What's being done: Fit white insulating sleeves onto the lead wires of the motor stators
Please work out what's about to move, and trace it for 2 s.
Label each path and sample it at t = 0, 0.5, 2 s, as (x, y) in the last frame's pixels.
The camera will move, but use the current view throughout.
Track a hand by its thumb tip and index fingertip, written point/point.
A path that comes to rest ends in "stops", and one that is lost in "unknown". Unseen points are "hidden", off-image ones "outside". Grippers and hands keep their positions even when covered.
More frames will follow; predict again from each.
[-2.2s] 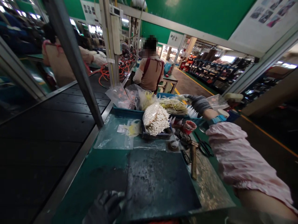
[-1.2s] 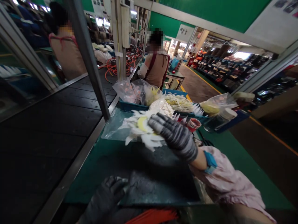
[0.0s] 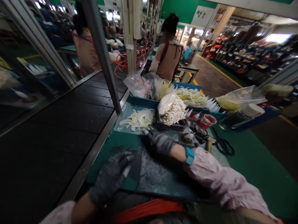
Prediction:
left hand: (124, 163)/(133, 157) (134, 127)/(128, 116) (161, 120)/(160, 104)
right hand: (151, 144)/(141, 131) (159, 155)/(154, 141) (181, 130)/(178, 126)

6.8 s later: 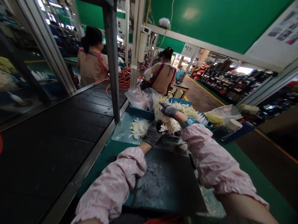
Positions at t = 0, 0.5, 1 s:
clear plastic sleeve bag: (161, 114) (163, 112) (165, 110)

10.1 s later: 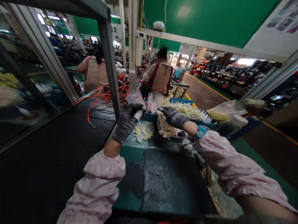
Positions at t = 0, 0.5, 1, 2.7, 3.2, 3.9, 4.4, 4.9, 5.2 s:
bundle of white insulating sleeves: (168, 127) (168, 127) (167, 122) (167, 121) (167, 121) stops
left hand: (144, 111)/(142, 107) (149, 115)/(149, 111) (166, 135)/(164, 117) (165, 128)/(165, 115) unknown
right hand: (161, 114)/(156, 108) (163, 121)/(157, 114) (167, 137)/(167, 120) unknown

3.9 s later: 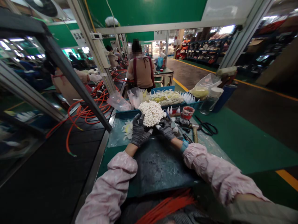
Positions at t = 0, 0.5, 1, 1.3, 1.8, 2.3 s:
left hand: (150, 129)/(144, 115) (149, 121)/(149, 114) (150, 121)/(150, 114) (148, 124)/(151, 115) (155, 129)/(146, 112) (149, 123)/(147, 113)
right hand: (154, 125)/(154, 119) (154, 123)/(155, 118) (152, 129)/(153, 124) (145, 135)/(145, 127) (163, 125)/(160, 116) (159, 132)/(156, 118)

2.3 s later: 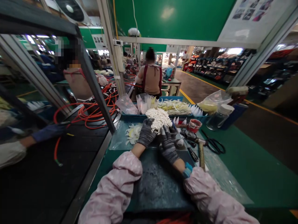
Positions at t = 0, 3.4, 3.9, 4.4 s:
left hand: (154, 130)/(154, 119) outside unknown

